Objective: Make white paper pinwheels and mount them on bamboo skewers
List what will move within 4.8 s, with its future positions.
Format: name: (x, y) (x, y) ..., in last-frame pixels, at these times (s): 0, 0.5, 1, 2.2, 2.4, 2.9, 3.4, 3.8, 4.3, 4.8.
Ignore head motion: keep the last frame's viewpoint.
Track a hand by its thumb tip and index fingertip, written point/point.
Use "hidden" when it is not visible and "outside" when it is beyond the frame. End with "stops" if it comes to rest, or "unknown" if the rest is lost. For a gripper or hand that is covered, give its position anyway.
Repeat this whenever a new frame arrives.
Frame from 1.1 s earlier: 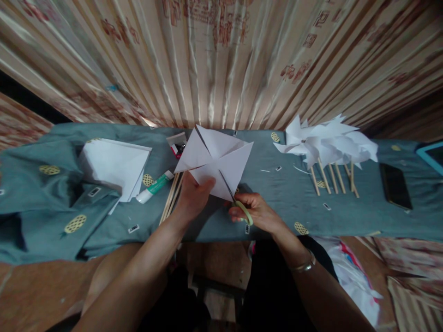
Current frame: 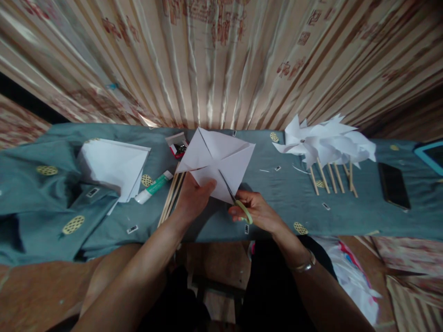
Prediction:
white paper square with diagonal cuts: (217, 163) (217, 164) (217, 164) (205, 165) (222, 173) (226, 179) (223, 181) (221, 181) stops
scissors with light green handles: (235, 199) (235, 199) (235, 199) (261, 203) (273, 188) (280, 192) stops
left hand: (218, 179)/(215, 167) (219, 180)/(216, 168) (218, 180)/(214, 168) (211, 178)/(204, 165) (228, 189)/(219, 173) (236, 198)/(227, 179) (211, 185)/(208, 162) (217, 197)/(223, 186) (179, 185)/(179, 169) (148, 194)/(150, 187)
right hand: (224, 216)/(228, 207) (224, 215)/(229, 206) (224, 216)/(228, 207) (253, 214)/(255, 204) (276, 199)/(279, 187) (283, 198)/(285, 189) (280, 196)/(282, 191) (239, 187)/(229, 174) (236, 186)/(236, 169) (237, 183)/(235, 168)

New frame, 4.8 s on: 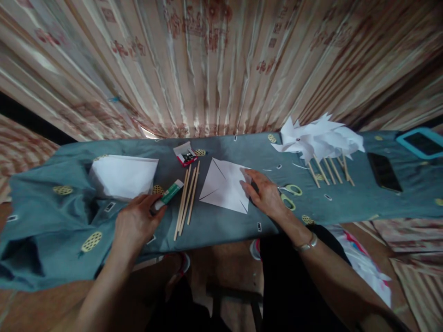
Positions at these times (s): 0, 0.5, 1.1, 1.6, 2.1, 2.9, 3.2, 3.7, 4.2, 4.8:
green and white glue stick: (170, 193) (234, 199) (256, 179) (256, 175) (247, 164) (243, 171) (242, 172) (241, 172) (240, 172) (237, 173)
white glue stick cap: (158, 206) (216, 210) (174, 188) (173, 191) stops
left hand: (162, 203)/(162, 197) (226, 212)/(226, 204) (180, 190)/(181, 185) (194, 190)/(200, 177) (233, 208)/(237, 193) stops
right hand: (245, 184)/(242, 170) (236, 209)/(226, 196) (260, 170)/(257, 178) (259, 170)/(252, 174) (245, 161)/(243, 166) (236, 173)/(238, 173) (234, 175)/(237, 175) (232, 177)/(235, 175) (231, 178)/(234, 176) (229, 180)/(231, 175)

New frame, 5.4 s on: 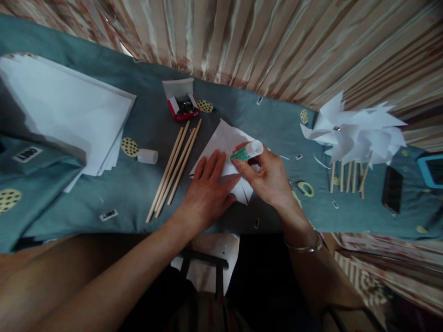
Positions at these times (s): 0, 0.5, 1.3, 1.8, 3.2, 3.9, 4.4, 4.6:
green and white glue stick: (246, 152) (245, 155) (246, 160) (249, 160) (250, 151) (246, 153) (252, 157) (291, 148)
right hand: (233, 161)/(236, 154) (233, 164)/(233, 158) (235, 169)/(235, 162) (237, 169)/(237, 162) (236, 160)/(239, 154) (233, 163)/(234, 158) (240, 166)/(241, 159) (284, 148)/(277, 146)

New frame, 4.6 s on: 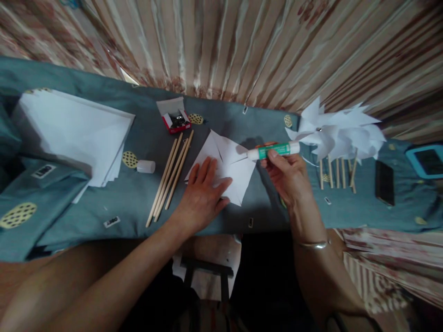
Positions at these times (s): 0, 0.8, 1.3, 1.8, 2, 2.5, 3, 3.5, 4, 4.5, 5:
green and white glue stick: (273, 150) (255, 153) (237, 168) (234, 171) (233, 173) (232, 176) (230, 177) (181, 150) (157, 155) stops
white glue stick cap: (145, 166) (146, 168) (197, 174) (205, 172) (208, 173) (211, 177) (208, 177) (156, 160) (136, 166) stops
left hand: (225, 199)/(229, 182) (147, 175)/(155, 161) (206, 184)/(200, 165) (210, 182)/(207, 164) (208, 183)/(207, 165) (210, 186)/(208, 168) (211, 188)/(205, 171) (174, 162)/(167, 152) (196, 190)/(201, 178) (229, 198)/(229, 196) (226, 188)/(227, 188)
right hand: (266, 151)/(262, 150) (261, 160)/(261, 156) (246, 172)/(239, 163) (243, 176)/(237, 166) (241, 177)/(236, 167) (241, 179)/(236, 171) (236, 181)/(231, 171) (243, 174)/(236, 162) (247, 184)/(236, 181) (248, 184)/(236, 182) (231, 183)/(233, 183)

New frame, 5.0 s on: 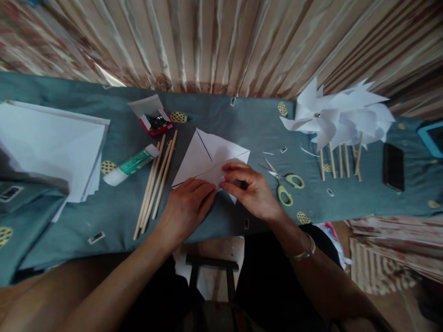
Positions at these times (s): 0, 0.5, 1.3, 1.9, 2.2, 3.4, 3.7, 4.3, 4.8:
white paper square with diagonal cuts: (211, 164) (210, 160) (210, 159) (210, 159) (209, 159) (211, 162) (212, 165) (222, 169) (224, 181)
left hand: (214, 191)/(217, 191) (213, 192)/(216, 189) (211, 188)/(214, 186) (210, 187)/(215, 186) (211, 188)/(215, 186) (210, 191)/(215, 189) (210, 193)/(215, 187) (198, 189)/(213, 180) (231, 218)/(228, 208)
right hand: (221, 185)/(223, 185) (222, 180)/(221, 178) (230, 182)/(216, 176) (227, 183)/(212, 174) (223, 183)/(212, 174) (230, 182)/(218, 163) (241, 155)/(237, 139) (252, 163)/(250, 154) (249, 197)/(245, 183)

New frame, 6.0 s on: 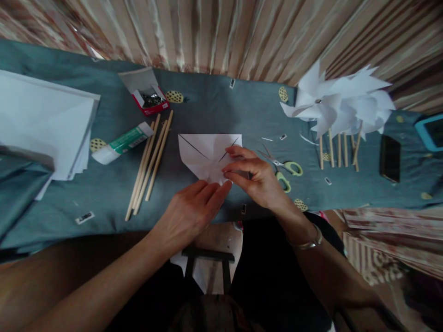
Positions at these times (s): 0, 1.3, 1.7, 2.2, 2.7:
left hand: (221, 198)/(229, 188) (217, 199)/(223, 194) (217, 199)/(223, 193) (217, 199)/(222, 196) (217, 199)/(221, 197)
right hand: (225, 175)/(221, 176) (221, 169)/(219, 171) (222, 170)/(214, 172) stops

